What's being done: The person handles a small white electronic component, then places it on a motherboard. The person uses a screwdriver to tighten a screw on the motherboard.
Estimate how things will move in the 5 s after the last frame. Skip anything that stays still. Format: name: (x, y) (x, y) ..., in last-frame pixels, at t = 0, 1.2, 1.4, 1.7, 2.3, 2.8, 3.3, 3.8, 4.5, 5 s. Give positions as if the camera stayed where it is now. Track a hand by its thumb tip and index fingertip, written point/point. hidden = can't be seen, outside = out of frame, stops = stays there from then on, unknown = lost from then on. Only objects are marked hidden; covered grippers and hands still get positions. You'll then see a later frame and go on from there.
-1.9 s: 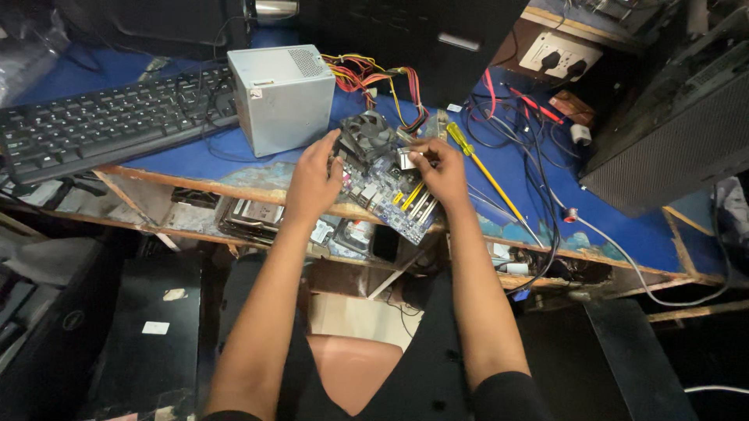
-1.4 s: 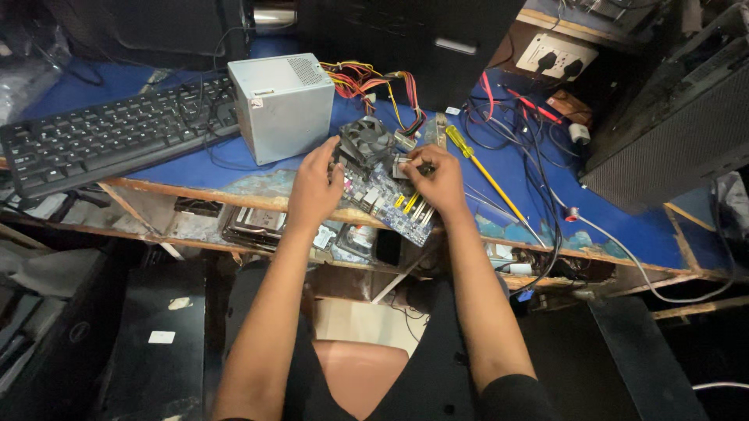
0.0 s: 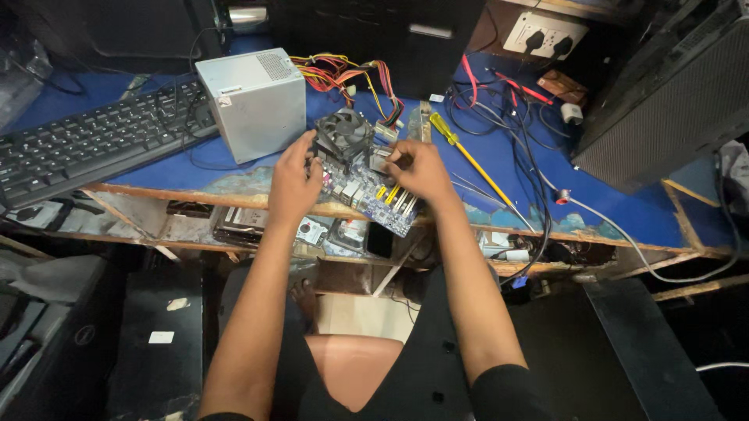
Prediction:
left hand: (316, 162)/(313, 130) (316, 162)/(312, 132) (316, 162)/(312, 130) (317, 161)/(313, 131) (315, 161)/(314, 132) (316, 161)/(313, 131) (349, 169)/(350, 163) (376, 176)/(375, 166) (372, 178)/(386, 158) (366, 171)/(380, 162)

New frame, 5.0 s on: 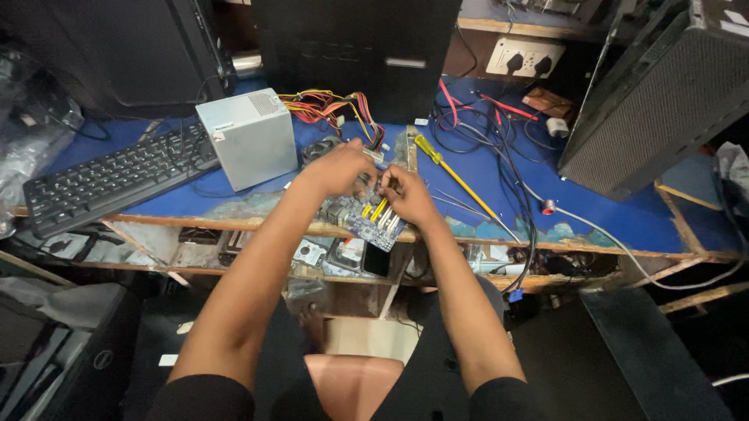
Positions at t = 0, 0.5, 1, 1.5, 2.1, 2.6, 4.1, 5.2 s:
left hand: (356, 195)/(369, 185) (360, 198)/(364, 187) (360, 199)/(367, 190) (361, 198)/(367, 187) (353, 191)/(366, 188) (355, 192)/(365, 188) (359, 193)/(367, 189) (289, 160)/(304, 154)
right hand: (382, 192)/(387, 187) (386, 190)/(386, 186) (386, 189)/(387, 185) (375, 199)/(386, 186) (411, 186)/(411, 179) (387, 208)/(374, 198) (384, 212)/(373, 201) (394, 186)/(397, 182)

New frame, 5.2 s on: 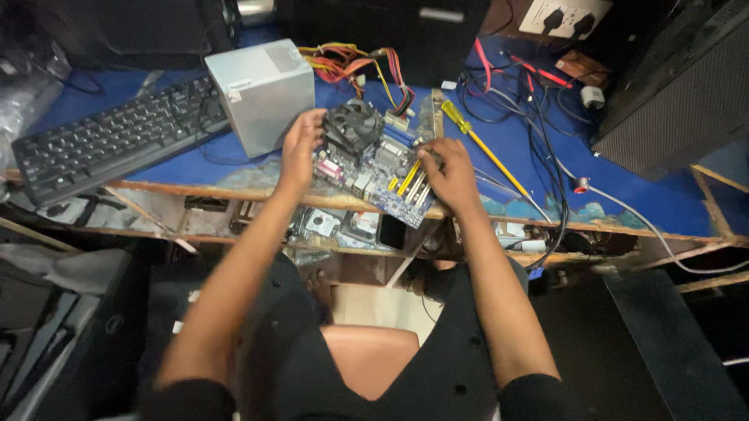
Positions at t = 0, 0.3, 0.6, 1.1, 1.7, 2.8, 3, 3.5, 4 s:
left hand: (307, 120)/(323, 114) (294, 119)/(314, 115) (300, 120)/(321, 119) (302, 122)/(324, 119) (306, 121)/(324, 117) (326, 128)/(328, 122) stops
right hand: (422, 153)/(424, 149) (427, 147)/(426, 148) (475, 136)/(444, 155) (515, 144)/(479, 165) (443, 186)/(444, 174) (494, 172)/(491, 164) (489, 173)/(488, 166) (460, 177)/(467, 158) (476, 168)/(480, 155)

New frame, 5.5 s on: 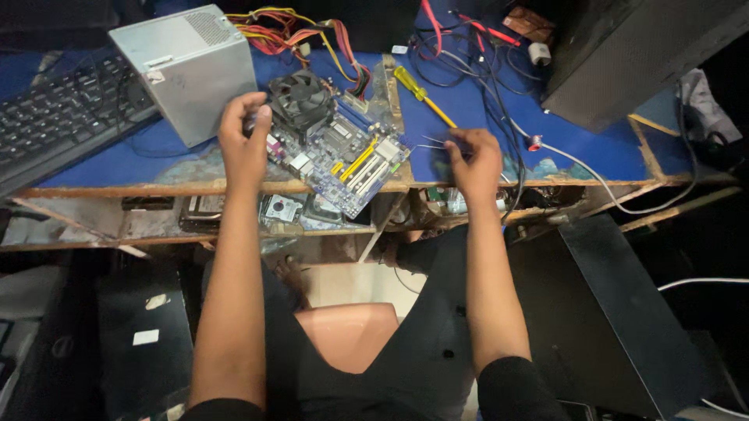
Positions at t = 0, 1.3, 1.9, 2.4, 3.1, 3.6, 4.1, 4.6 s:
metal tweezers: (438, 144) (445, 130) (452, 136) (460, 137) (455, 136) (458, 139) (451, 142) (441, 139)
left hand: (266, 111)/(261, 99) (402, 135)/(401, 133) (398, 139)/(400, 138) (398, 137)/(400, 138) (398, 136)/(401, 135) (403, 136)/(406, 133) (400, 137)/(400, 137) (387, 141)/(398, 139)
right hand: (446, 147)/(450, 135) (427, 148)/(430, 143) stops

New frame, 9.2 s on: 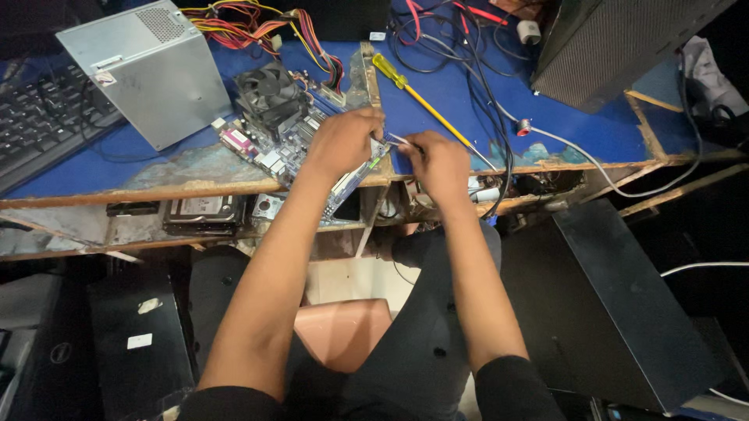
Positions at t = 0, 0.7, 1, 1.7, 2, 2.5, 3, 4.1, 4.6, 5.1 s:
metal tweezers: (400, 141) (400, 138) (398, 137) (398, 135) (401, 131) (398, 130) (398, 128) (399, 122) (402, 129) (391, 134)
right hand: (403, 147)/(408, 140) (410, 141)/(407, 135) (409, 139)/(401, 133) (404, 139)/(397, 133) (400, 139)/(397, 131) (405, 136)/(399, 130) (399, 137)/(396, 130) (400, 132)/(396, 127) (410, 133)/(405, 127) (405, 135)/(395, 130)

